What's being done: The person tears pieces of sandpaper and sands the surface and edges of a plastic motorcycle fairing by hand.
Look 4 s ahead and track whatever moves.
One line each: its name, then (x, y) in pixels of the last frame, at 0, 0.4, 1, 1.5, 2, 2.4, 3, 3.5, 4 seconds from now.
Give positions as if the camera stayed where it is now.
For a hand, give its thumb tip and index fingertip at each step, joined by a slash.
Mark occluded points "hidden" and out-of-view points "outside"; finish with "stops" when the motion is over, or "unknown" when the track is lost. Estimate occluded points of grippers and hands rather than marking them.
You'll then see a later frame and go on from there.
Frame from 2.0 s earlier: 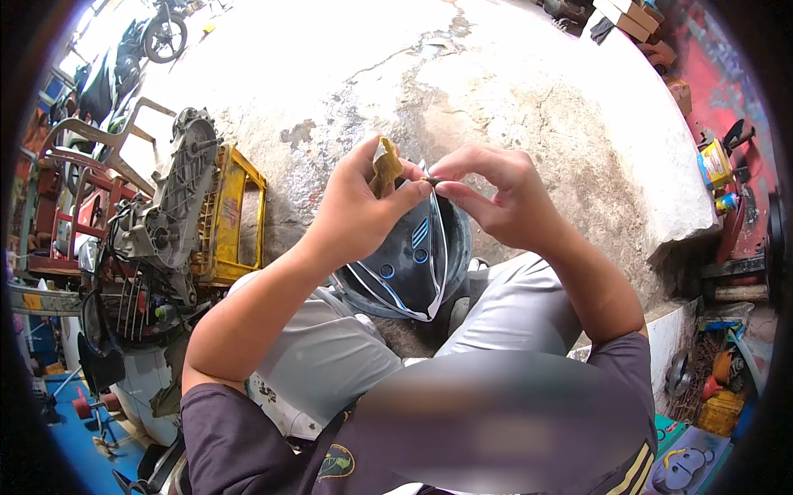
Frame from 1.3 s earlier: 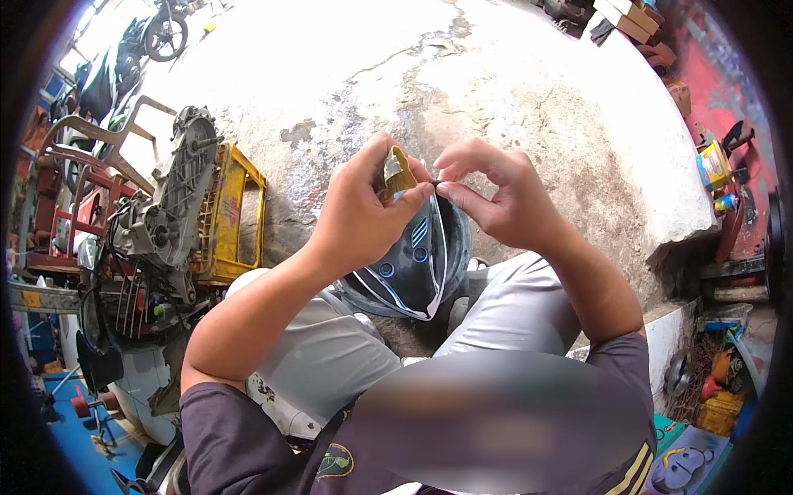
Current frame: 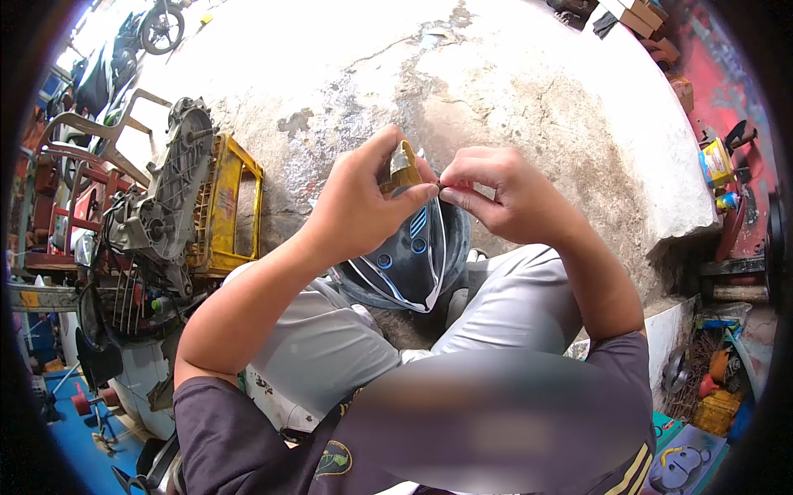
large yellow sandpaper piece: (403, 168) (413, 177) (406, 172) (391, 156) (376, 165) (400, 176) (394, 182) stops
small folded sandpaper scrap: (440, 186) (441, 194) (441, 189) (437, 168) (458, 149) (437, 169) (431, 175) (429, 169) (427, 163)
left hand: (429, 191)/(418, 176) (430, 195)/(421, 182) (429, 192)/(408, 179) (428, 176)/(417, 167) (384, 182)/(368, 163) (411, 196)/(396, 168) (409, 198)/(392, 175) stops
right hand: (449, 198)/(450, 191) (454, 199)/(455, 193) (451, 196)/(453, 188) (442, 174)/(443, 159) (466, 153)/(460, 149) (447, 171)/(441, 167) (438, 182)/(435, 176) unknown

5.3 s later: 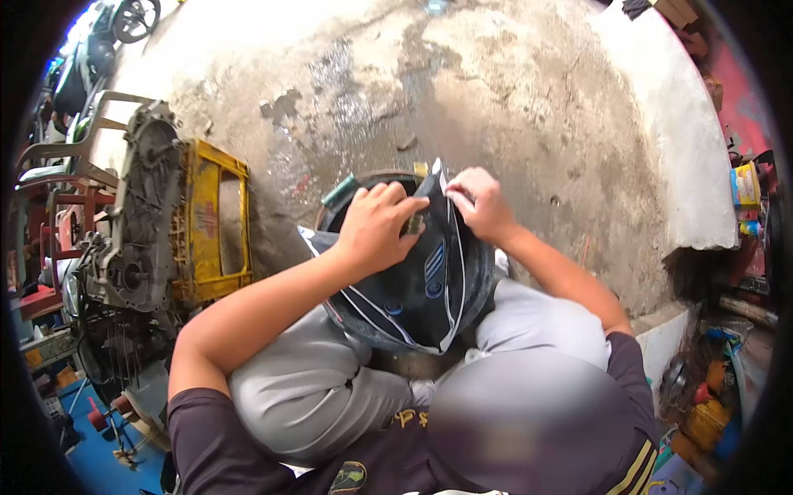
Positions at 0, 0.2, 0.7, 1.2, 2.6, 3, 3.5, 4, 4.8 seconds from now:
left hand: (417, 230)/(424, 205) (415, 229)/(423, 204) (418, 234)/(426, 202) (421, 245)/(431, 210) (424, 256)/(430, 221) stops
right hand: (453, 194)/(452, 191) (449, 185)/(448, 181) (450, 183)/(448, 177) (452, 189)/(446, 182) (447, 180)/(439, 173) (450, 172)/(443, 165) (443, 179)/(436, 174) (442, 186)/(433, 176) (438, 178)/(434, 173)

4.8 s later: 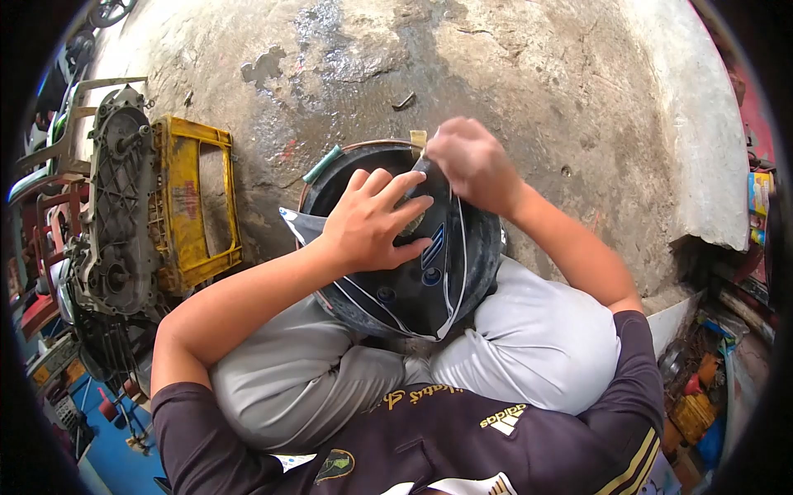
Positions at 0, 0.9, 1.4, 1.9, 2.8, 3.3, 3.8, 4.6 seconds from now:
large yellow sandpaper piece: (411, 224) (409, 224) (417, 224) (338, 369) (389, 336) (388, 194) (416, 243) hidden
small folded sandpaper scrap: hidden hidden (514, 121) (676, 279) outside (569, 159) (474, 145) (433, 135)
left hand: (420, 240)/(427, 204) (420, 240)/(428, 203) (418, 249)/(437, 204) (355, 375)/(430, 331) (382, 354)/(371, 297) (366, 169)/(365, 157) (399, 243)/(420, 235) (412, 310)/(454, 295)
right hand: (439, 152)/(434, 147) (448, 146)/(445, 140) (519, 123)/(523, 116) (683, 283)/(686, 281) outside (578, 169)/(587, 119) (480, 149)/(470, 138) (438, 135)/(433, 125)

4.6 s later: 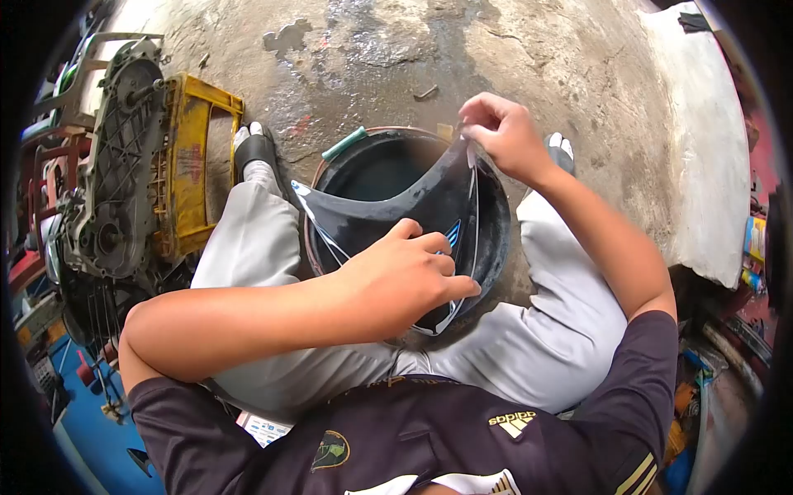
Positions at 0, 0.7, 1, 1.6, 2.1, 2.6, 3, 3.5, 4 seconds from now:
large yellow sandpaper piece: hidden hidden hidden hidden hidden hidden (423, 165) (387, 136) (398, 130)
left hand: (425, 302)/(468, 292) (416, 270)/(470, 253) (413, 271)/(466, 255) (414, 276)/(467, 261) (415, 275)/(462, 264) (414, 272)/(463, 260) (420, 171)/(444, 140) (378, 135)/(392, 113) (418, 145)/(430, 107)

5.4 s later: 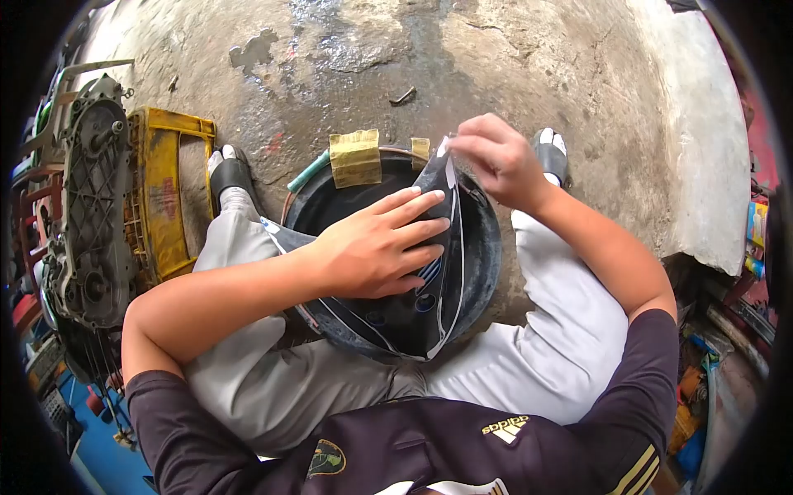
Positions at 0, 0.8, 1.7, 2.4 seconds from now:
small folded sandpaper scrap: (449, 145) (437, 158) (601, 368) (529, 192)
right hand: (459, 161)/(451, 149) (455, 162)/(446, 154) (603, 372)/(602, 362) (531, 197)/(521, 191)

